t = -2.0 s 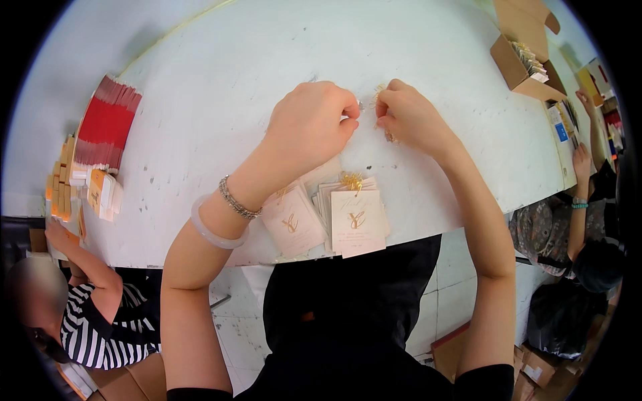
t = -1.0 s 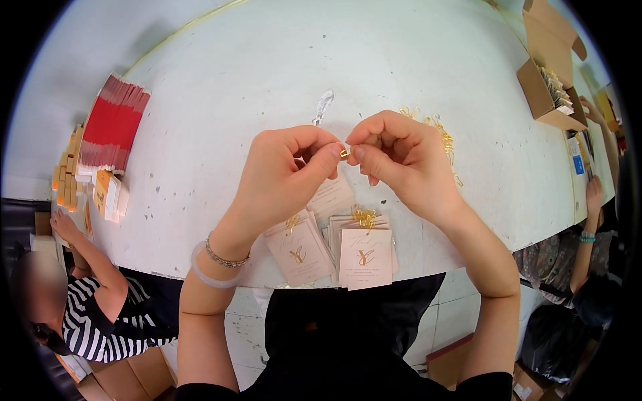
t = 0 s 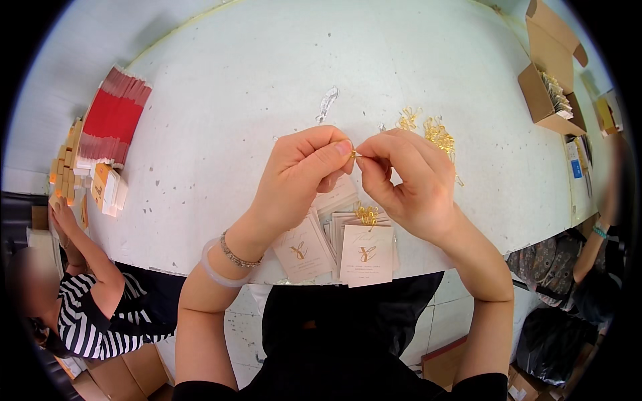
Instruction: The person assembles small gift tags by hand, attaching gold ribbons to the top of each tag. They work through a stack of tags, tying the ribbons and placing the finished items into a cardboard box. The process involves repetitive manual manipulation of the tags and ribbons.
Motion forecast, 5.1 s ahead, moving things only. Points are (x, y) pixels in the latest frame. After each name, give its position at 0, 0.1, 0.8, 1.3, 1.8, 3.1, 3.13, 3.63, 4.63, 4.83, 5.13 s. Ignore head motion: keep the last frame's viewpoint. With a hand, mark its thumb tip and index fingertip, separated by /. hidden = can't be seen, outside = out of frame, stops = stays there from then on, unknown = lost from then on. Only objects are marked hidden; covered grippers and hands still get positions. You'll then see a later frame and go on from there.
pale pink gift tag with gold logo: (338, 193) (338, 193) (338, 193) (320, 160) (324, 139) (323, 152) (325, 153) (343, 138) (298, 252) stops
small gold safety pin: (354, 153) (354, 153) (352, 147) (356, 129) (328, 116) (325, 103) (329, 101) (349, 71) (288, 219) stops
left hand: (344, 143)/(347, 167) (345, 143)/(348, 168) (341, 139)/(346, 164) (303, 153)/(289, 137) (309, 131)/(300, 124) (315, 129)/(307, 135) (318, 130)/(309, 135) (332, 130)/(320, 127) (316, 114)/(306, 125) stops
right hand: (364, 160)/(367, 151) (365, 159)/(366, 152) (361, 152)/(363, 142) (363, 129)/(366, 128) (336, 117)/(340, 116) (335, 108)/(327, 101) (340, 108)/(332, 102) (362, 62)/(357, 64) (318, 179)/(316, 176) (404, 120)/(401, 113) (397, 124)/(397, 121)

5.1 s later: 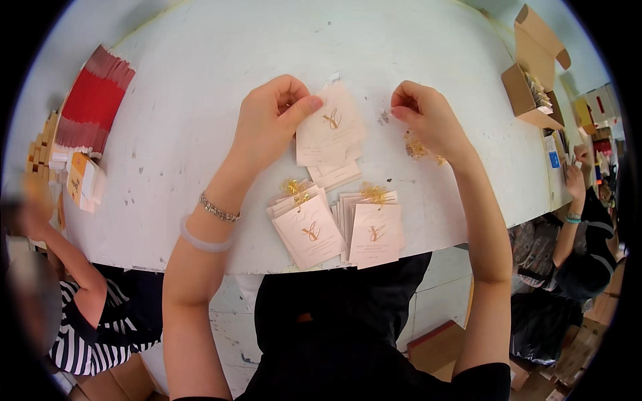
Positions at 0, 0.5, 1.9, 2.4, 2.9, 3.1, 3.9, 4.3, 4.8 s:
pale pink gift tag with gold logo: (335, 120) (370, 140) (348, 173) (339, 148) (333, 120) (336, 133) (344, 104) (343, 101) (361, 108)
pale pink gift tag with gold logo: (310, 148) hidden (298, 198) (302, 174) (326, 178) (325, 180) hidden hidden (278, 144)
small gold safety pin: hidden (361, 86) (346, 121) (358, 102) (349, 94) (351, 92) (360, 91) (359, 81) hidden
left hand: (319, 99)/(310, 108) (347, 110)/(352, 101) (335, 121)/(342, 123) (327, 118)/(314, 86) (330, 125)/(322, 88) (326, 125)/(316, 109) (325, 122)/(328, 111) (324, 126)/(332, 107) (283, 102)/(276, 65)
right hand: (396, 111)/(395, 108) (375, 81)/(373, 85) (368, 130)/(358, 104) (371, 108)/(371, 100) (364, 103)/(366, 96) (366, 100)/(366, 92) (368, 88)/(362, 83) (363, 74)/(359, 78) (415, 56)/(401, 50)

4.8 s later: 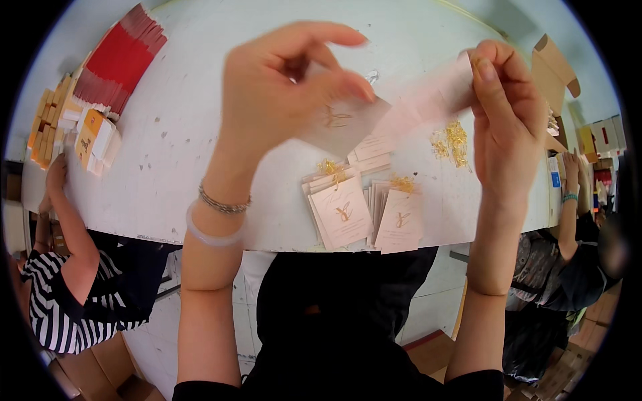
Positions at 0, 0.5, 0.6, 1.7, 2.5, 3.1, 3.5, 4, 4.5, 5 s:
pale pink gift tag with gold logo: (429, 97) (344, 214) stops
pale pink gift tag with gold logo: (338, 118) (325, 92) (330, 96) (367, 109) (375, 136) (375, 143) (377, 143) (371, 139) (371, 135) (397, 92)
small gold safety pin: hidden hidden hidden (418, 105) (382, 107) (386, 111) (387, 106) (388, 103) (391, 100) (414, 85)
left hand: (351, 81)/(349, 48) (327, 36)/(322, 41) (326, 41)/(322, 47) (355, 91)/(366, 87) (368, 109)/(371, 105) (376, 109)/(377, 108) (378, 103)/(376, 108) (376, 104)/(375, 107) (377, 102)/(376, 103) (392, 84)/(407, 73)
right hand: (468, 66)/(459, 60) (340, 177)/(337, 176) (337, 176)/(336, 174) (418, 101)/(416, 103) (391, 103)/(386, 104) (395, 104)/(392, 110) (394, 102)/(394, 111) (398, 96)/(392, 104) (404, 92)/(395, 102) (422, 84)/(414, 92)

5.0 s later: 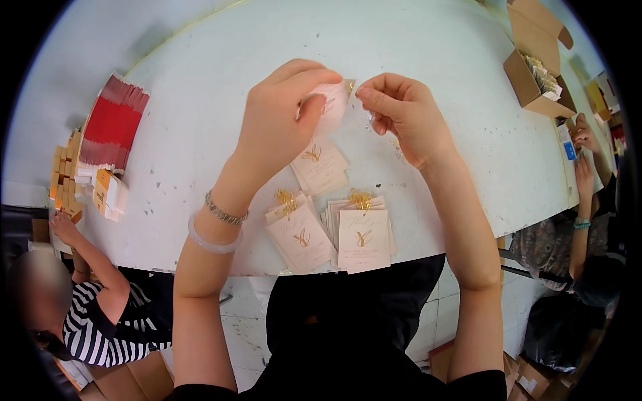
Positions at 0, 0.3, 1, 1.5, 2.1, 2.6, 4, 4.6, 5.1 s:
pale pink gift tag with gold logo: (330, 106) (326, 123) (328, 122) (328, 122) (304, 152) (303, 246) (300, 236) stops
small gold safety pin: (353, 90) (336, 94) (338, 94) (340, 94) (325, 116) (300, 218) hidden hidden hidden
small gold safety pin: hidden hidden hidden hidden hidden hidden (287, 206) (299, 186) (325, 130)
left hand: (323, 99)/(334, 83) (319, 111)/(312, 89) (321, 113)/(315, 94) (323, 110)/(324, 97) (293, 149)/(298, 127) (294, 241)/(284, 230) (284, 223)/(274, 209) (288, 191)/(287, 184) (308, 138)/(313, 130)
right hand: (360, 87)/(357, 98) (347, 98)/(349, 106) (349, 99)/(351, 106) (351, 98)/(349, 102) (338, 103)/(341, 108) (307, 207)/(316, 205) (293, 197)/(289, 187) (307, 177)/(315, 186) (326, 125)/(337, 142)

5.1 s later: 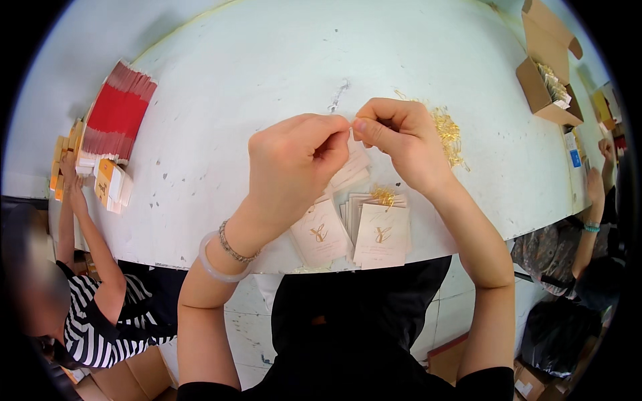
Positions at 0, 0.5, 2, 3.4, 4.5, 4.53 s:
pale pink gift tag with gold logo: (352, 160) (352, 160) (345, 128) (344, 111) (319, 236) (319, 236)
pale pink gift tag with gold logo: hidden hidden (350, 171) (340, 166) (316, 134) (320, 139)
small gold safety pin: (351, 125) (347, 118) (342, 96) (328, 94) (317, 97) (318, 98)
left hand: (333, 133)/(339, 125) (338, 123)/(341, 122) (330, 122)/(325, 118) (317, 99)/(329, 102) (310, 100)/(312, 105) (311, 101)/(313, 106)
right hand: (353, 121)/(362, 139) (356, 114)/(353, 121) (351, 93)/(353, 88) (366, 55)/(366, 58) (326, 160)/(325, 158) (329, 150)/(329, 149)

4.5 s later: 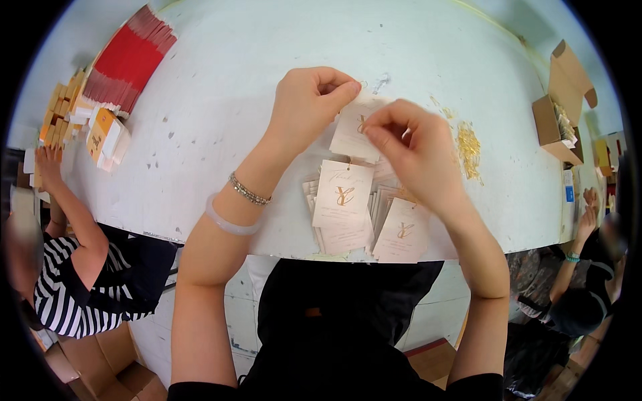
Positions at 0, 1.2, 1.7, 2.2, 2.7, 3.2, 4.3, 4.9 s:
pale pink gift tag with gold logo: (355, 126) (371, 143) (366, 148) (366, 150) (369, 139) (375, 119) (376, 119) (387, 124)
pale pink gift tag with gold logo: hidden hidden (325, 156) (326, 159) (326, 161) (343, 165) (343, 162) (343, 152)
small gold safety pin: (362, 85) (379, 98) (375, 99) (375, 97) (393, 89) (398, 83) (386, 81) (409, 84)
left hand: (356, 87)/(353, 92) (368, 101)/(370, 98) (363, 98)/(367, 101) (365, 96)/(371, 102) (365, 92)/(362, 97) (366, 81)/(346, 86) (374, 85)/(351, 90) (381, 104)/(372, 90)
right hand: (371, 139)/(369, 138) (388, 95)/(387, 99) (391, 104)/(392, 100) (387, 112)/(389, 102) (398, 98)/(397, 92) (407, 98)/(408, 84) (393, 99)/(391, 83) (400, 93)/(407, 79)

